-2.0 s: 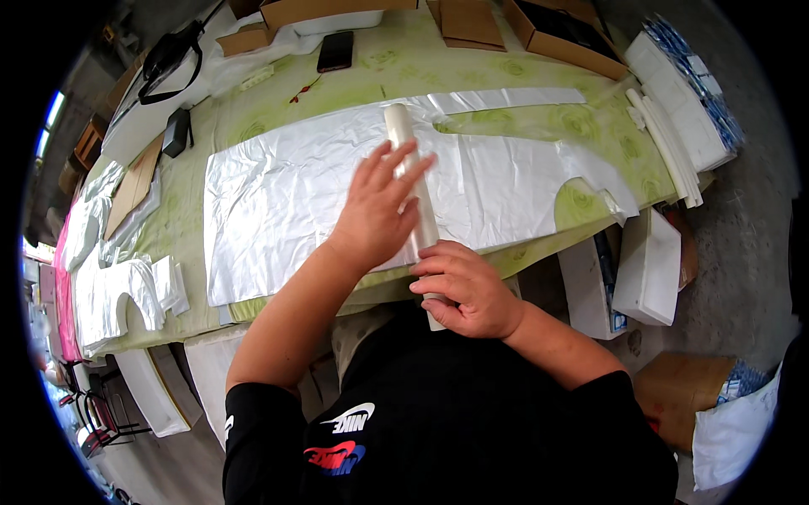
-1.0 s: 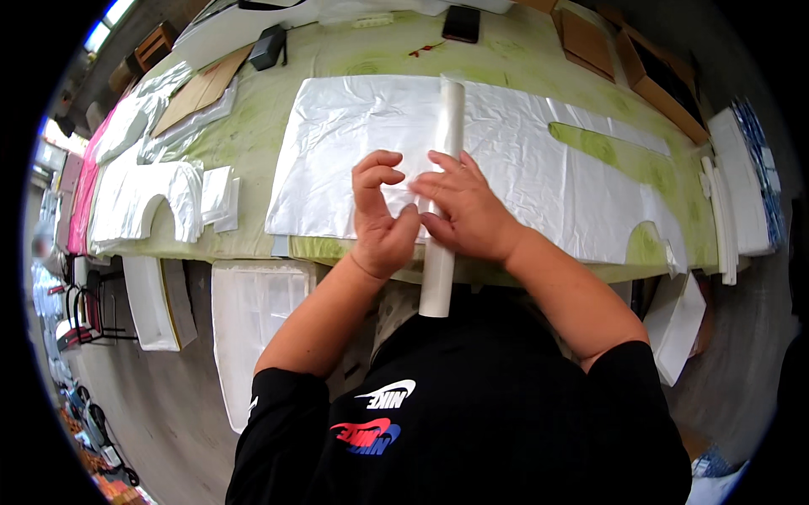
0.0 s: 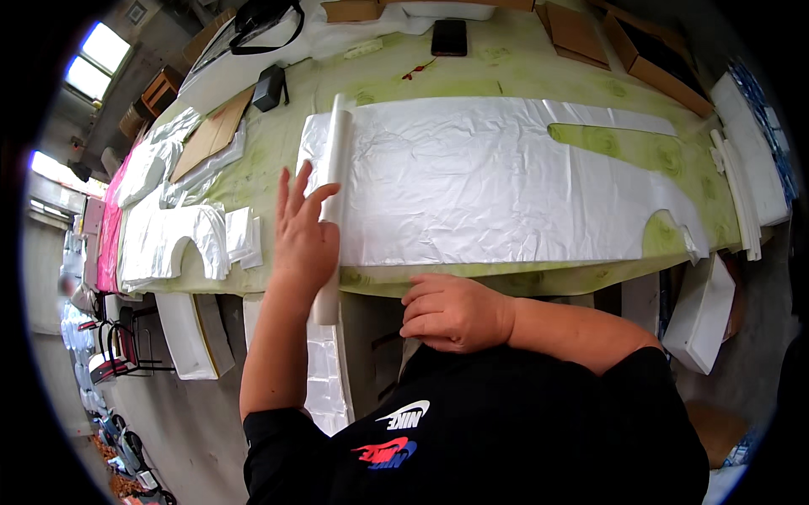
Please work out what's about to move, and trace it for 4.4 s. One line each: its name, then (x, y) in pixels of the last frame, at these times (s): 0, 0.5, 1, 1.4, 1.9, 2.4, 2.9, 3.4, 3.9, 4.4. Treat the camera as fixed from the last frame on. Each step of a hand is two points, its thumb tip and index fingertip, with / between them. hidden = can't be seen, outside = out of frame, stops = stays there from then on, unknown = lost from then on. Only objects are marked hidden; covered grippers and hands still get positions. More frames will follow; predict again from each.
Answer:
white foam tube: (332, 208) (285, 210) (430, 207) (506, 225) (532, 221) (552, 225) (550, 232) (557, 234) (546, 242) (541, 230)
white plastic apron: (334, 187) (287, 189) (420, 177) (493, 193) (519, 197) (535, 203) (538, 212) (547, 215) (533, 226) (524, 207)
left hand: (340, 221)/(340, 183) (296, 212)/(273, 177) (427, 181)/(389, 145) (511, 192)/(520, 163) (477, 126)/(462, 110) (484, 99)/(458, 82) (556, 205)/(552, 197) (532, 213)/(545, 206) (549, 205)/(548, 203) (539, 215)/(548, 189)
right hand: (421, 340)/(410, 335) (439, 335)/(426, 331) (448, 307)/(445, 231) (517, 298)/(517, 232) (565, 310)/(556, 253) (567, 310)/(566, 245) (558, 307)/(564, 241) (563, 307)/(567, 240) (562, 314)/(561, 246) (563, 308)/(551, 252)

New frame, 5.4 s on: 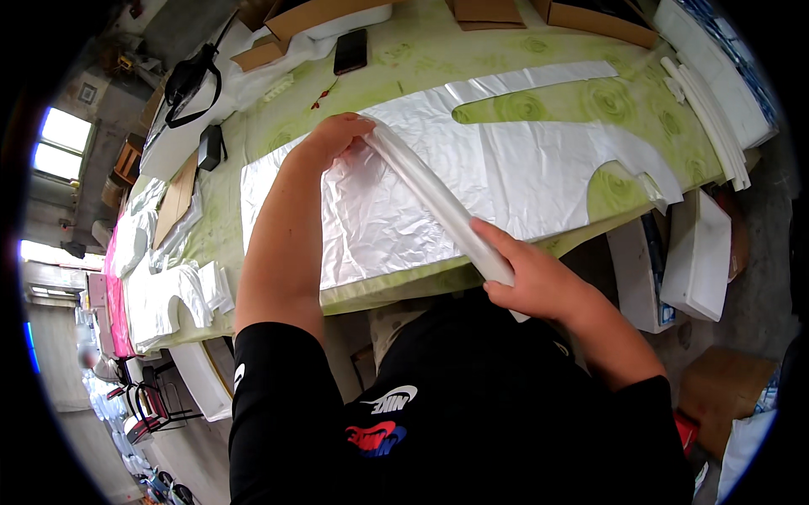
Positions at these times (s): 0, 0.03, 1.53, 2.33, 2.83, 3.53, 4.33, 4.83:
white foam tube: (437, 201) (437, 201) (479, 162) (504, 142) (516, 124) stops
white plastic apron: (423, 184) (423, 184) (477, 238) (469, 232) (468, 227) (472, 241) (469, 194) (462, 188)
left hand: (373, 126)/(373, 130) (370, 124)/(371, 128) (464, 275)/(492, 240) (457, 276)/(500, 253) (443, 261)/(480, 214) (448, 264)/(455, 197) (461, 238)/(437, 179) (460, 230)/(448, 173)
right hand: (496, 289)/(478, 224) (493, 286)/(477, 218) (542, 203)/(543, 165) (572, 198)/(573, 159) (531, 200)/(512, 165) (506, 246)/(479, 238) (478, 194)/(487, 198) (470, 184)/(484, 190)

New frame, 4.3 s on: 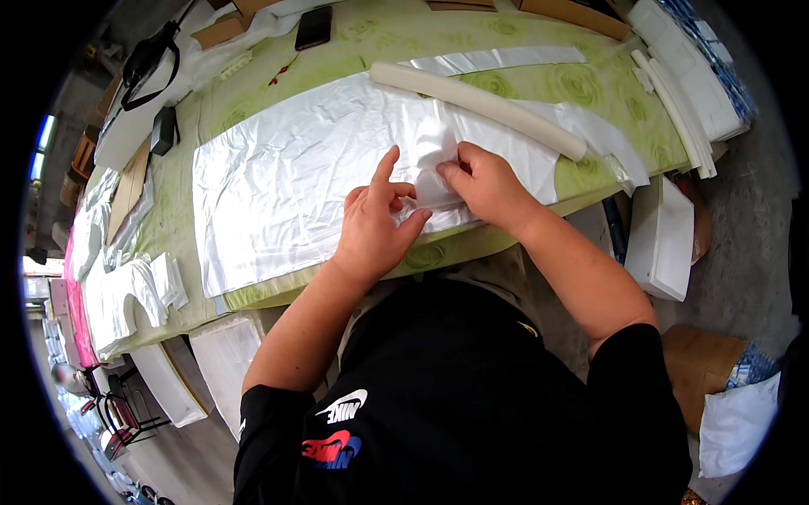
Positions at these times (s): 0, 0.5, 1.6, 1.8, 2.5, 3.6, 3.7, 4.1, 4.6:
white plastic apron: (432, 170) (423, 165) (464, 217) (466, 216) (462, 174) (384, 296) (377, 294) (319, 298) (166, 275)
left hand: (424, 216)/(400, 155) (423, 208)/(411, 149) (416, 247)/(459, 216) (422, 231)/(451, 208) (430, 188)/(422, 151) (388, 268)/(404, 258) (375, 266)/(393, 256) (344, 294)/(337, 279) (159, 282)/(158, 263)
right hand: (442, 170)/(451, 175) (434, 161)/(447, 168) (493, 237)/(482, 216) (486, 232)/(480, 212) (482, 196)/(489, 198) (399, 271)/(396, 238) (389, 265)/(385, 242) (357, 265)/(350, 241) (361, 272)/(354, 262)

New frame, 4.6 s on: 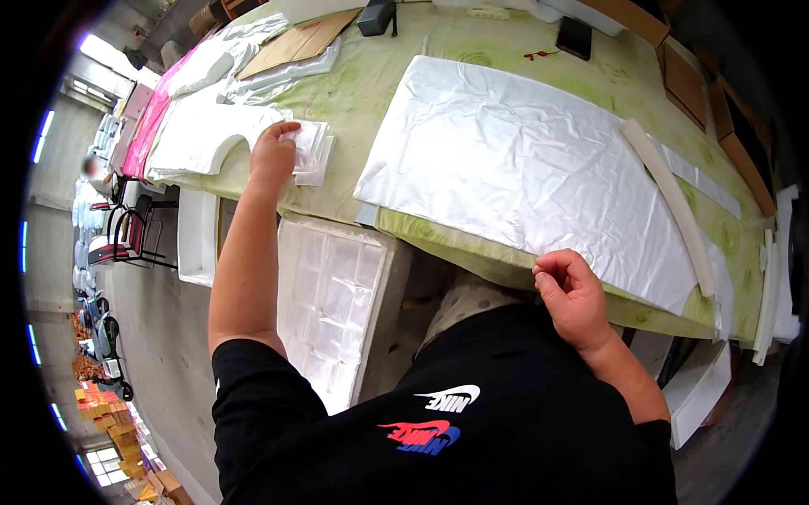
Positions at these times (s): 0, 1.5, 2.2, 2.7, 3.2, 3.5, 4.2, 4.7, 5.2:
white foam tube: (676, 202) (635, 250) (650, 253) (633, 237) (628, 233) (628, 230) (591, 219) (571, 211) (570, 211)
white plastic apron: (537, 170) (566, 219) (552, 185) (551, 193) (550, 188) (556, 184) (534, 188) (524, 186) (531, 182)
left hand: (285, 143)/(295, 126) (618, 273)/(639, 257) (617, 183)/(612, 158) (576, 200)/(593, 179) (588, 235)/(602, 198) (590, 231)/(601, 198) (591, 257)/(598, 230) (565, 246)/(576, 217) (564, 244)/(576, 215)
right hand: (537, 278)/(538, 266) (688, 285)/(708, 268) (618, 317)/(634, 294) (587, 329)/(601, 306) (579, 329)/(585, 310) (579, 332)/(588, 309) (602, 195)/(615, 169) (727, 224)/(745, 229) (600, 194)/(625, 158)

